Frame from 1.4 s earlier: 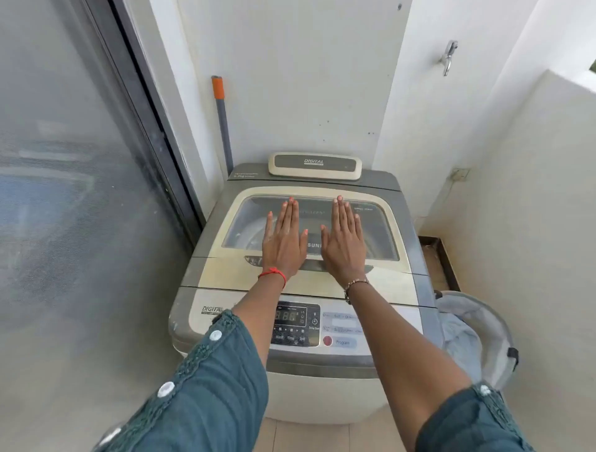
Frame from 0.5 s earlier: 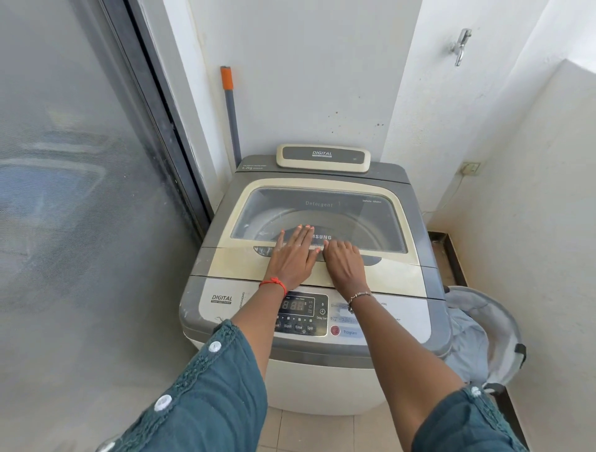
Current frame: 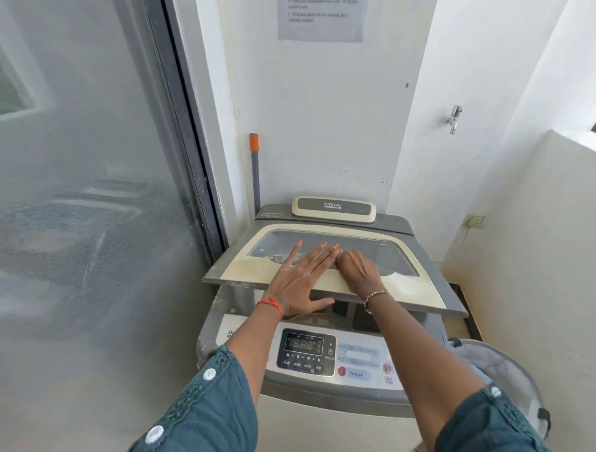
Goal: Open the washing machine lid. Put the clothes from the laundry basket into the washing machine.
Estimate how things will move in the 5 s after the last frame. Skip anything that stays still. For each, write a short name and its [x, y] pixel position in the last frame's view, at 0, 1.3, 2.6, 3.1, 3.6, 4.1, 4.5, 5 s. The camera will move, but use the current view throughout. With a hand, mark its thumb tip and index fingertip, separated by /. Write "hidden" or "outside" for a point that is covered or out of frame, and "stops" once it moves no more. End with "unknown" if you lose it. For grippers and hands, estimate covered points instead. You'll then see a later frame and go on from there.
washing machine lid: [333, 261] [338, 195] [341, 194] [327, 201] stops
left hand: [333, 297]/[333, 248] [341, 154]/[331, 112] [341, 143]/[329, 116] [372, 152]/[364, 123] [517, 222]/[525, 187] [569, 321]/[560, 295] [512, 372]/[504, 350] [475, 409]/[471, 375]
right hand: [340, 256]/[341, 263] [379, 170]/[364, 129] [352, 143]/[365, 116] [381, 153]/[393, 124] [539, 224]/[565, 197] [582, 336]/outside [513, 399]/[540, 383] [474, 412]/[504, 407]

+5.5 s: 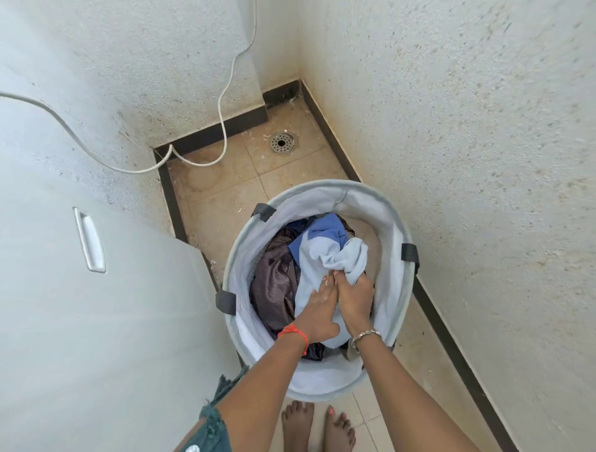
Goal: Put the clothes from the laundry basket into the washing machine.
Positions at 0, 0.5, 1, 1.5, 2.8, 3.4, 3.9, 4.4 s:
light blue garment with dark blue panels: [328, 266] [346, 291] [366, 347] hidden outside stops
beige garment: [367, 244] [367, 244] [367, 244] [367, 244] [367, 244] [367, 244] [367, 244] [341, 268]
left hand: [331, 321]/[334, 269] [332, 245]/[298, 249] [375, 335]/[375, 175] unknown
right hand: [337, 269]/[336, 272] [373, 298]/[371, 282] unknown

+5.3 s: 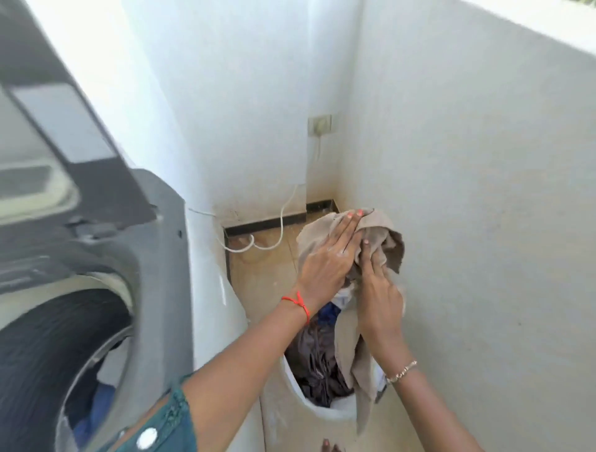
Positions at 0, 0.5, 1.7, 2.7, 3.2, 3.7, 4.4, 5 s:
beige garment: [354, 256] outside [91, 384] stops
dark brown satin cloth: [319, 363] [319, 363] [319, 363] [319, 363] [325, 342] [332, 310] hidden hidden

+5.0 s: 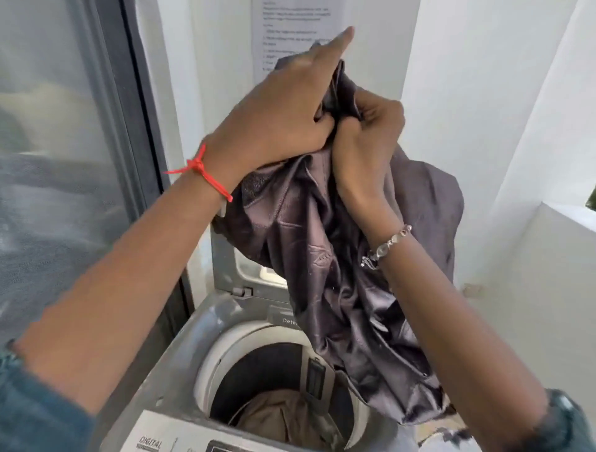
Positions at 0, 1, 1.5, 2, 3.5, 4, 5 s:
dark brown satin cloth: [345, 256] [287, 367] [290, 394] [299, 402] stops
left hand: [326, 112]/[348, 21] [294, 341]/[303, 299] [282, 388]/[293, 351] [292, 422]/[299, 385] outside outside outside
right hand: [342, 128]/[346, 114] [304, 349]/[299, 308] [302, 385]/[286, 362] [316, 408]/[315, 377] outside outside outside

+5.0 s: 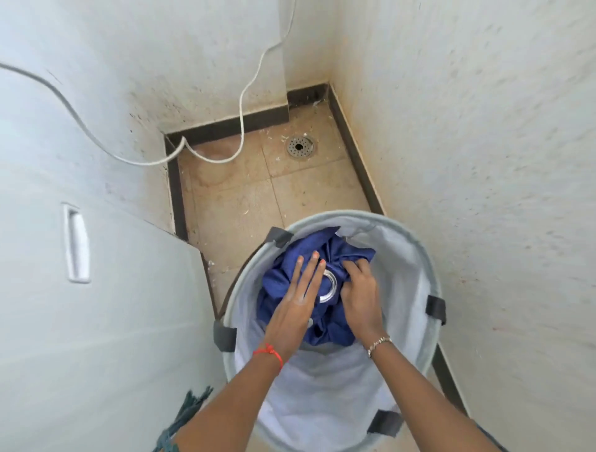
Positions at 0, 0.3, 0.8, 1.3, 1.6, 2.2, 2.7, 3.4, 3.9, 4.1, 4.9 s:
blue curtain with metal eyelets: [317, 289] [343, 300] hidden hidden hidden outside stops
gray cloth: [313, 323] [313, 323] [313, 323] [313, 323] [313, 323] [313, 323] [313, 323] [313, 323] [313, 323] [313, 323] [312, 289]
left hand: [294, 309]/[323, 258] [302, 336]/[360, 251] unknown
right hand: [350, 283]/[339, 268] [399, 302]/[379, 257] unknown

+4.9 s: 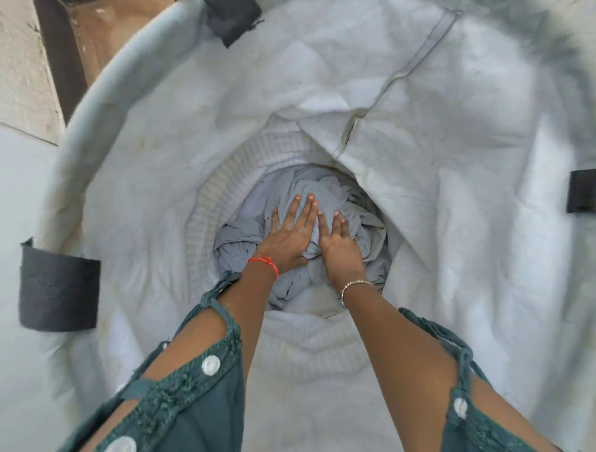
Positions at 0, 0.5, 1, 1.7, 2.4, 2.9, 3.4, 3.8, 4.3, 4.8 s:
gray cloth: [303, 228] [350, 247] hidden hidden hidden hidden hidden hidden hidden hidden
left hand: [315, 255]/[313, 200] [351, 275]/[352, 176] unknown
right hand: [334, 241]/[323, 205] [390, 285]/[369, 223] unknown

